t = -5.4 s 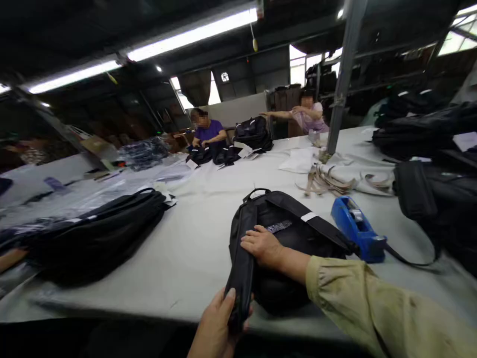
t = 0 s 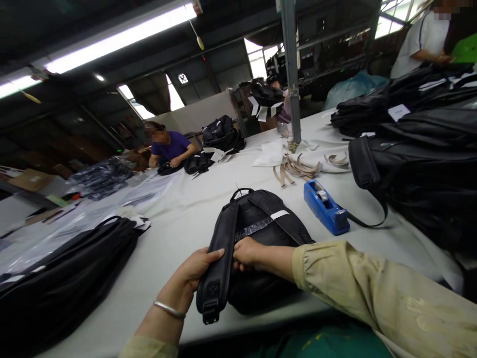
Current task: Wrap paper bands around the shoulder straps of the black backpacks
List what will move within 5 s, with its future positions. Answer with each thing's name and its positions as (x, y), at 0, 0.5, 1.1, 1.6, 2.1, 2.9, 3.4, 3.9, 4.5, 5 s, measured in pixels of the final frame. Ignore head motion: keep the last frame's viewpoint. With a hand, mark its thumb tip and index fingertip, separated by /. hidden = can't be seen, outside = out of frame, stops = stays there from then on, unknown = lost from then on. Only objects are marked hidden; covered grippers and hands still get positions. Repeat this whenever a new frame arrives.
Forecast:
black backpack: (259, 247) (256, 249) (251, 251) (250, 258) (253, 259) (251, 259) (238, 267) (250, 258) (252, 252) (256, 250)
white paper band: (234, 259) (237, 258) (241, 257) (238, 254) (222, 263) (217, 259) (203, 266) (232, 261) (219, 257) (222, 259)
left hand: (228, 253)/(227, 254) (231, 258)/(227, 251) (227, 261)/(230, 260) (223, 265)/(227, 266) (228, 267)/(230, 265) (223, 258)/(228, 271) unknown
right hand: (229, 259)/(231, 262) (231, 254)/(232, 256) (243, 257)/(248, 260) (243, 254)/(244, 257) (243, 258)/(242, 257) (212, 251)/(216, 237) (213, 265)/(196, 270) (222, 258)/(224, 262) (225, 259)/(221, 261) (231, 265)/(226, 262)

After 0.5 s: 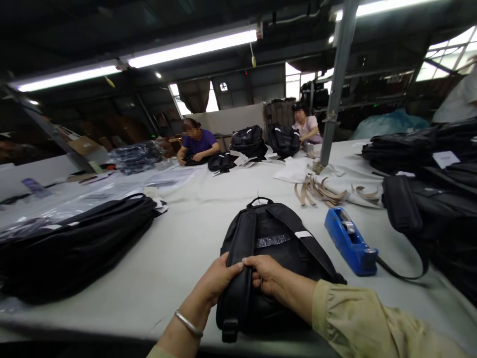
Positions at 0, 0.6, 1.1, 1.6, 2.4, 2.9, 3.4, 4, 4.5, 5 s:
black backpack: (272, 264) (268, 264) (266, 272) (268, 273) (266, 273) (258, 278) (265, 272) (267, 266) (270, 264) (275, 264)
white paper band: (252, 267) (256, 268) (252, 264) (235, 267) (231, 262) (223, 266) (245, 269) (233, 261) (236, 263) (244, 265)
left hand: (247, 265)/(242, 257) (243, 268)/(243, 268) (238, 270)/(240, 272) (242, 275)/(242, 273) (238, 263)/(239, 279) unknown
right hand: (244, 261)/(246, 263) (258, 268)/(262, 273) (257, 265)/(257, 268) (257, 269)/(256, 267) (230, 253)/(233, 239) (233, 268)/(216, 267) (236, 262)/(238, 267) (238, 265)/(234, 266) (244, 273)/(239, 268) (257, 276)/(251, 273)

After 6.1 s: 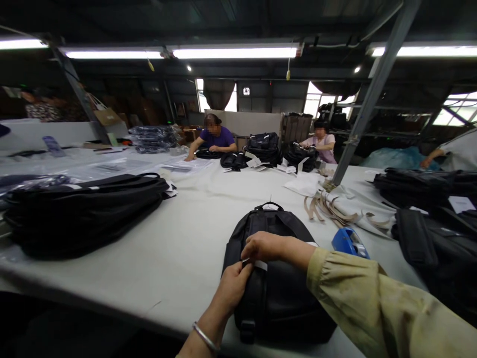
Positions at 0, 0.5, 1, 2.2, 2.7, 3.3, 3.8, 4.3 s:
white paper band: (258, 265) (256, 265) (253, 263) (256, 267) (258, 269) (250, 265) (243, 261) (246, 263)
right hand: (253, 257)/(242, 260) (248, 262)/(240, 258) (242, 259)/(237, 260) (247, 259)/(245, 265) (243, 266)/(245, 272) (244, 264)/(246, 264) (247, 268)/(244, 270) (250, 273)/(246, 265)

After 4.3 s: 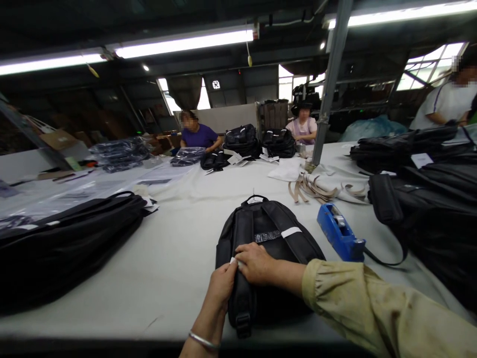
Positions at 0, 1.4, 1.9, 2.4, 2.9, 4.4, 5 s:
black backpack: (268, 259) (271, 249) (273, 261) (265, 266) (264, 265) (269, 260) (274, 259)
white paper band: (234, 261) (243, 262) (245, 263) (241, 265) (241, 265) (242, 264) (248, 262)
left hand: (237, 259)/(242, 269) (237, 260)/(240, 268) (239, 261)/(243, 270) (239, 264)/(244, 274) (240, 264)/(246, 275) (241, 257)/(241, 268) (237, 259)/(236, 259)

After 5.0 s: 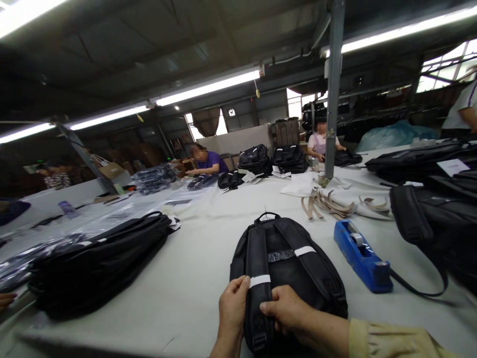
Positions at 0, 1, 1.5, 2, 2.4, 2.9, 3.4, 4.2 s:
white paper band: (259, 280) (253, 275) (252, 273) (254, 275) (254, 275) (250, 268) (259, 264) (259, 264)
left hand: (248, 276)/(248, 276) (255, 306)/(248, 303) unknown
right hand: (263, 308)/(265, 309) (258, 282)/(263, 285) (257, 279)/(260, 281) (258, 280)/(262, 285) (261, 281)/(255, 302) (259, 262)/(241, 278) (266, 334)/(261, 325) outside/(273, 357)

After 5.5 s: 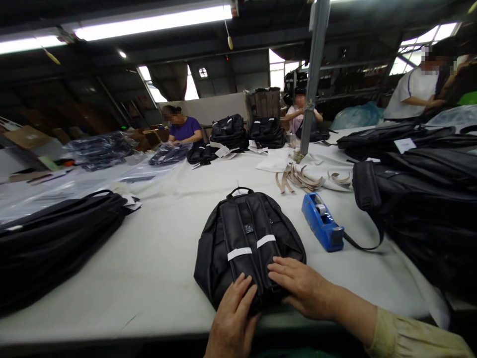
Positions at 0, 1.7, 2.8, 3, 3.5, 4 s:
left hand: (252, 310)/(256, 287) (276, 339)/(290, 326) (297, 287)/(294, 269) (295, 290)/(295, 271) (297, 288)/(299, 282) (266, 301)/(267, 280)
right hand: (288, 300)/(268, 277) (292, 257)/(290, 256) (286, 265)/(286, 264) (287, 263)/(287, 264) (290, 273)/(281, 264) (295, 285)/(283, 269)

